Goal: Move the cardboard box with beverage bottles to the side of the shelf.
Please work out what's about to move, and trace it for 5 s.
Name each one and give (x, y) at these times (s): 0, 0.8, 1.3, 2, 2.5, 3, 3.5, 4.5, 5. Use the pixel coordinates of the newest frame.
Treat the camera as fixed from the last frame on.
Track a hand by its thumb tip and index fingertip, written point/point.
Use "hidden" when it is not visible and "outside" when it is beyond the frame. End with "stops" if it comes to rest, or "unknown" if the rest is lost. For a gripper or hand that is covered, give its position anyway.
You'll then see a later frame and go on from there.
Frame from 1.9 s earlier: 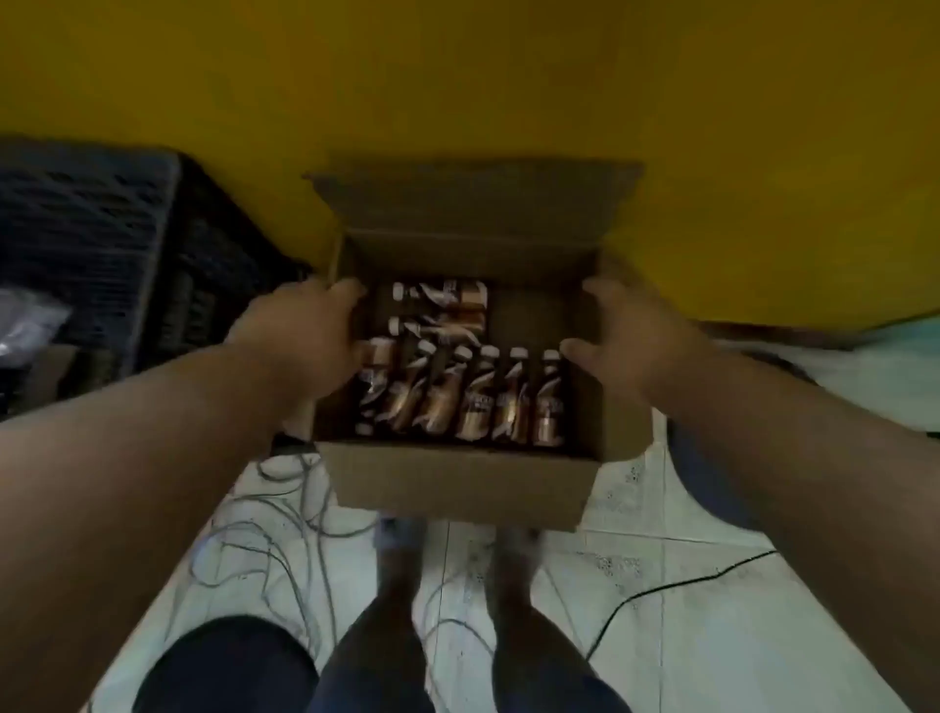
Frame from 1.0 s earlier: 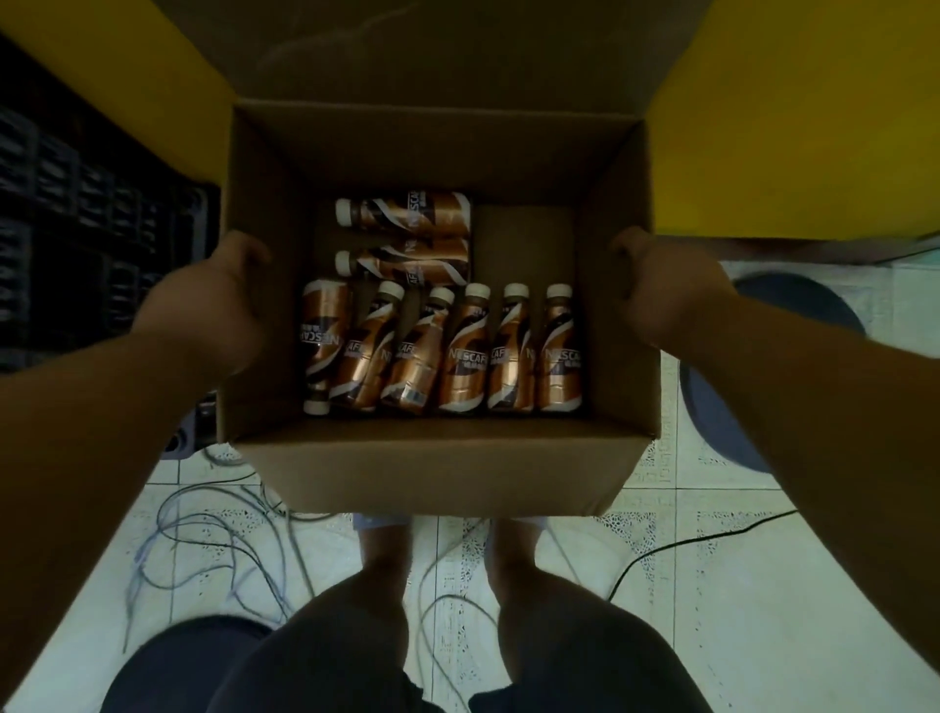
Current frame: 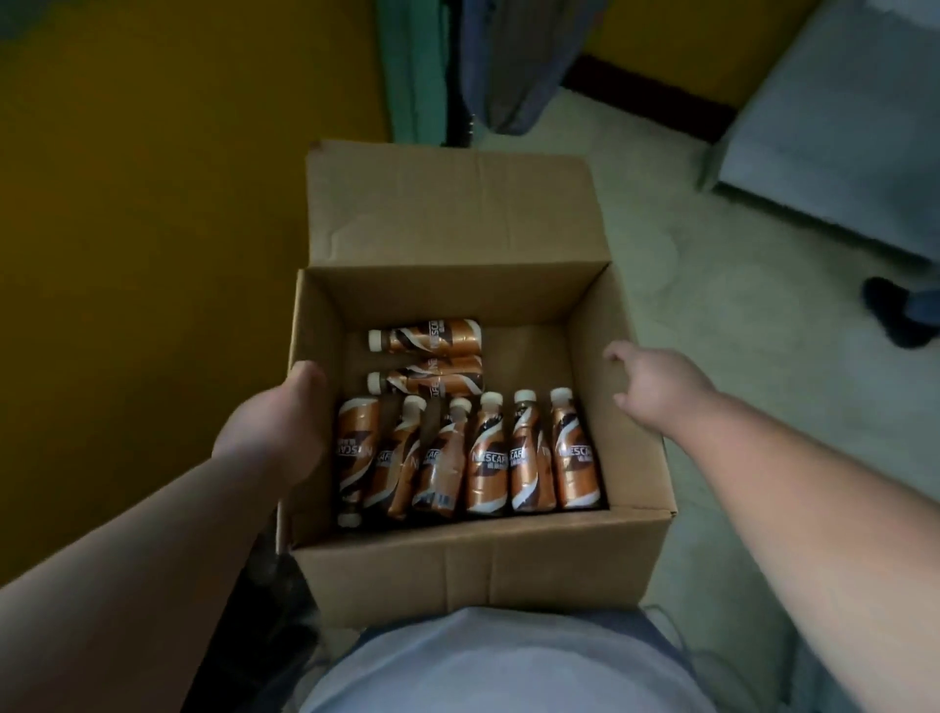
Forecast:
open cardboard box: (473, 397) outside outside outside outside outside outside outside outside
left hand: (297, 431)/(314, 364) (833, 275)/(878, 256) outside outside outside outside outside outside outside
right hand: (617, 396)/(607, 354) outside outside outside outside outside outside outside outside

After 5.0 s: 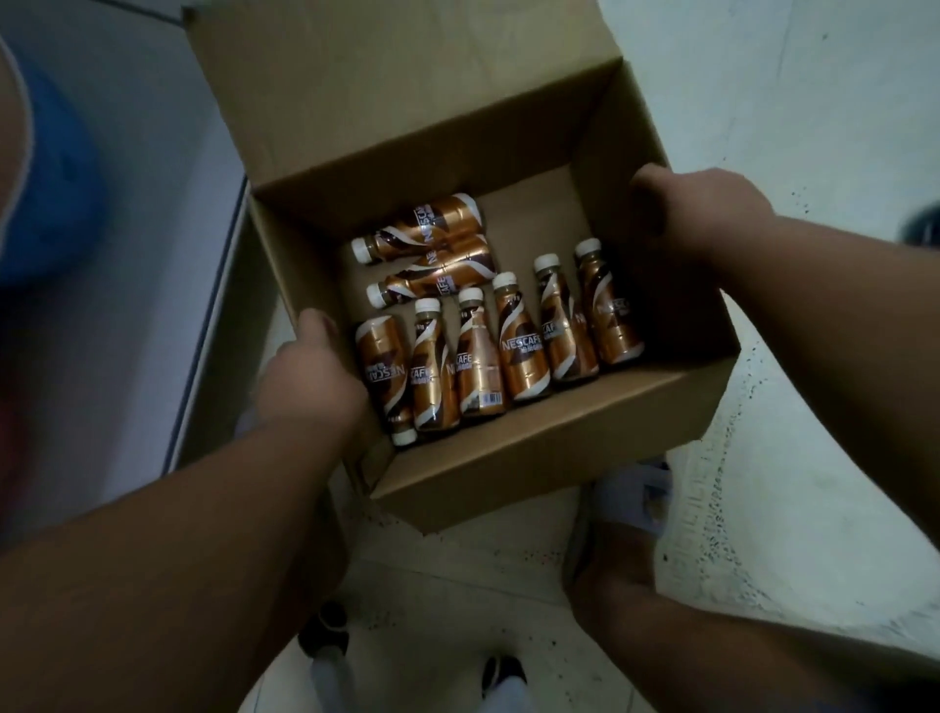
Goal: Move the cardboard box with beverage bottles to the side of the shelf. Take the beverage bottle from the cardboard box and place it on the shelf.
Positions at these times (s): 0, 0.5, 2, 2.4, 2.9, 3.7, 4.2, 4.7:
open cardboard box: (477, 272) (482, 293) stops
brown Nescafe coffee bottle: (562, 323) (562, 323) (363, 257) outside hidden hidden hidden hidden
brown Nescafe coffee bottle: (608, 306) (608, 306) (526, 188) hidden hidden hidden hidden hidden
left hand: (345, 376)/(334, 320) (436, 346)/(426, 301) (146, 286)/(154, 223) unknown
right hand: (659, 239)/(638, 174) (556, 320)/(554, 291) (429, 88)/outside unknown

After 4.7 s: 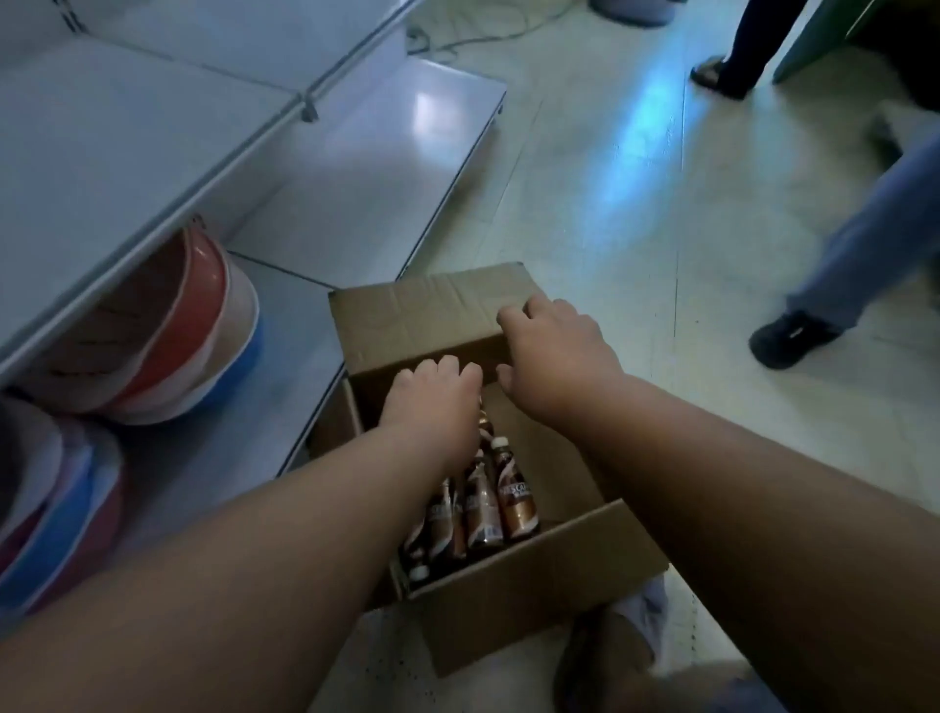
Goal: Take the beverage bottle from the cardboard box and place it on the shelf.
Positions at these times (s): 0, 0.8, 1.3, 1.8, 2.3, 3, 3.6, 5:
brown Nescafe coffee bottle: (463, 437) (465, 431) (459, 428) (267, 306) hidden outside outside outside
brown Nescafe coffee bottle: (513, 492) (519, 497) (522, 457) (381, 263) outside outside outside outside
brown Nescafe coffee bottle: (445, 522) (445, 522) (445, 522) (445, 522) (445, 522) (445, 522) (445, 522) (456, 492)
brown Nescafe coffee bottle: (482, 507) (482, 507) (482, 507) (482, 507) (482, 507) (482, 507) (482, 507) (498, 451)
left hand: (475, 415)/(474, 384) (456, 429)/(436, 414) (455, 431)/(433, 406) (199, 231)/(238, 193) unknown
right hand: (497, 361)/(503, 324) (491, 452)/(496, 439) (524, 439)/(525, 435) (404, 182)/(430, 153) outside outside (231, 191)/(215, 111) (500, 438)/(512, 425)

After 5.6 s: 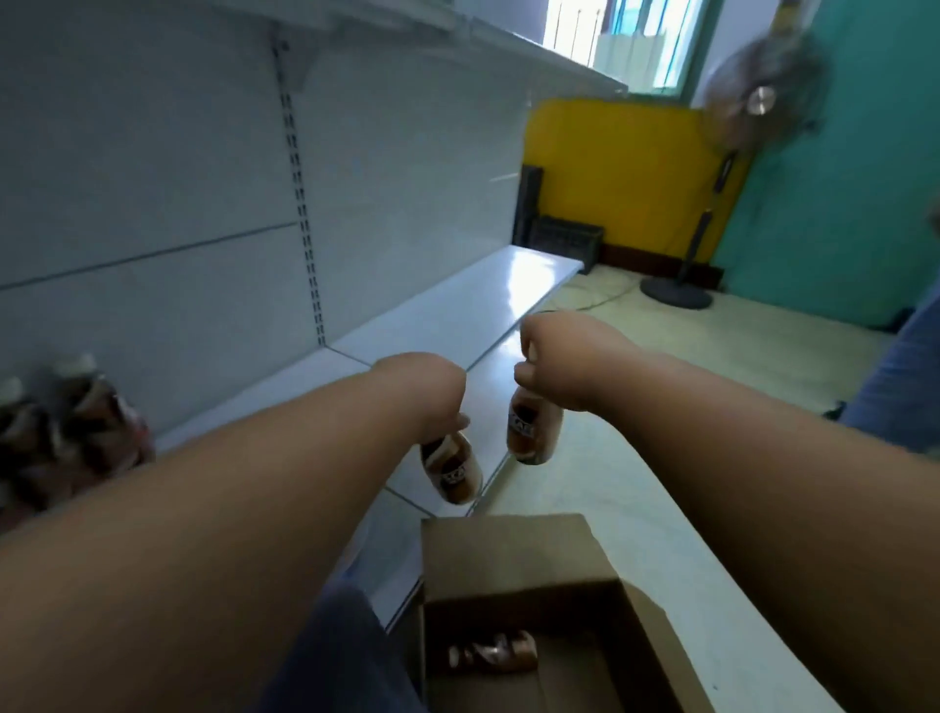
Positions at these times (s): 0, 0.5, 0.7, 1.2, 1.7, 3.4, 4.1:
brown Nescafe coffee bottle: (451, 465) (181, 404) (159, 394) (142, 399) (97, 355) stops
brown Nescafe coffee bottle: (533, 422) (266, 386) (224, 384) (196, 376) (198, 362) stops
brown Nescafe coffee bottle: outside outside outside outside outside outside (505, 605)
brown Nescafe coffee bottle: (496, 653) (496, 653) (496, 653) (496, 653) (496, 653) (501, 682) (550, 566)
left hand: (470, 414)/(443, 400) (219, 347)/(196, 334) (183, 354)/(173, 343) (148, 343)/(145, 325) (362, 451)/(370, 425) outside (510, 581)/(515, 551)
right hand: (519, 361)/(531, 351) (245, 318)/(270, 317) (210, 330)/(223, 331) (181, 333)/(183, 301) (385, 404)/(385, 364) (497, 700)/(491, 647) (541, 537)/(550, 505)

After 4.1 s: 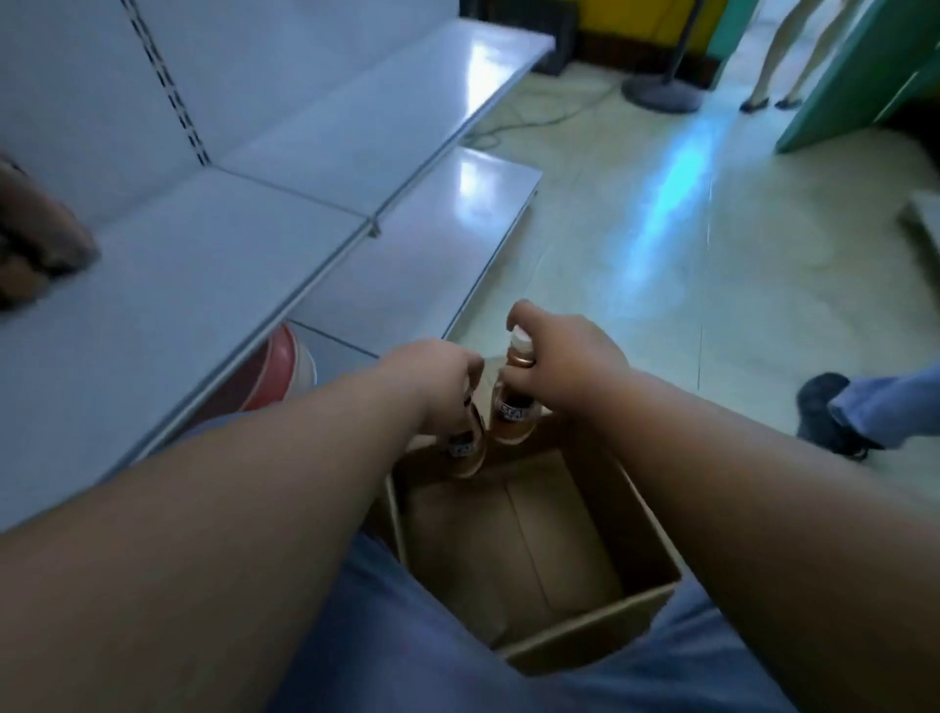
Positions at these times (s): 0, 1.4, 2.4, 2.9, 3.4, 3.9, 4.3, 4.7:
brown Nescafe coffee bottle: (464, 441) (60, 173) (21, 119) stops
brown Nescafe coffee bottle: (515, 397) (106, 143) (72, 108) stops
left hand: (469, 416)/(474, 385) (34, 108)/(35, 78) outside outside outside outside outside outside
right hand: (502, 366)/(514, 330) (84, 86)/(56, 34) outside outside outside outside outside outside

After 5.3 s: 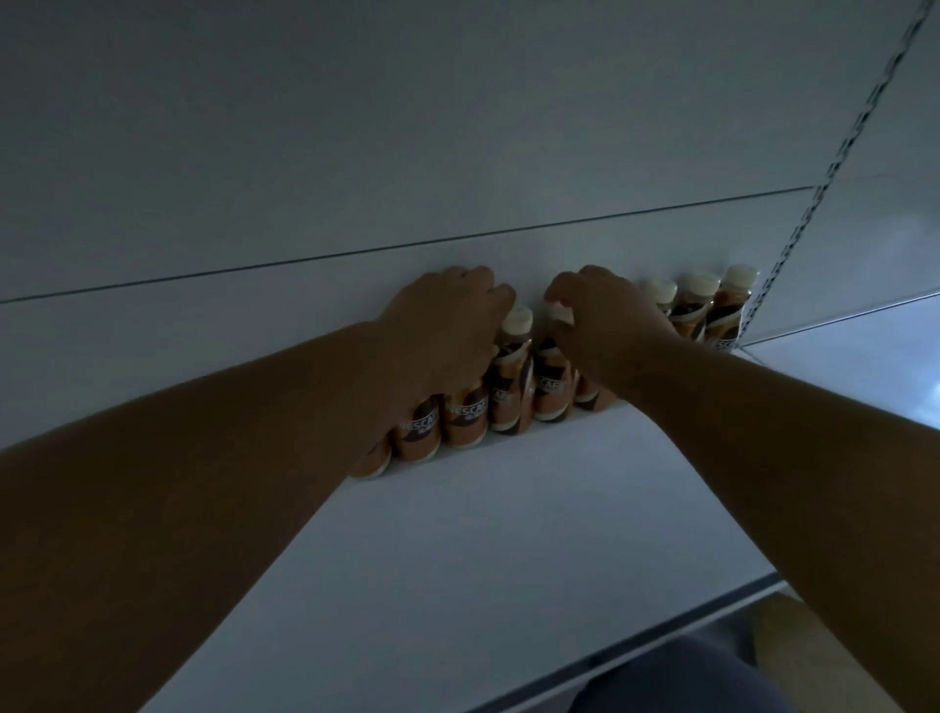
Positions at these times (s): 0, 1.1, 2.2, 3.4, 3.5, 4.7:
brown Nescafe coffee bottle: (510, 382) (532, 388) (526, 384) (605, 379) stops
brown Nescafe coffee bottle: (554, 378) (561, 382) (558, 377) (583, 380) stops
brown Nescafe coffee bottle: (660, 298) (660, 298) (660, 298) (660, 357) (655, 358) (650, 353)
left hand: (494, 334)/(501, 303) (552, 327)/(534, 309) (527, 334)/(513, 298) (625, 304)/(628, 295) (631, 312)/(632, 293) (629, 299)/(627, 276)
right hand: (557, 321)/(546, 294) (572, 319)/(554, 301) (558, 314)/(547, 298) (663, 301)/(652, 274) (654, 305)/(640, 284) (653, 289)/(643, 267)

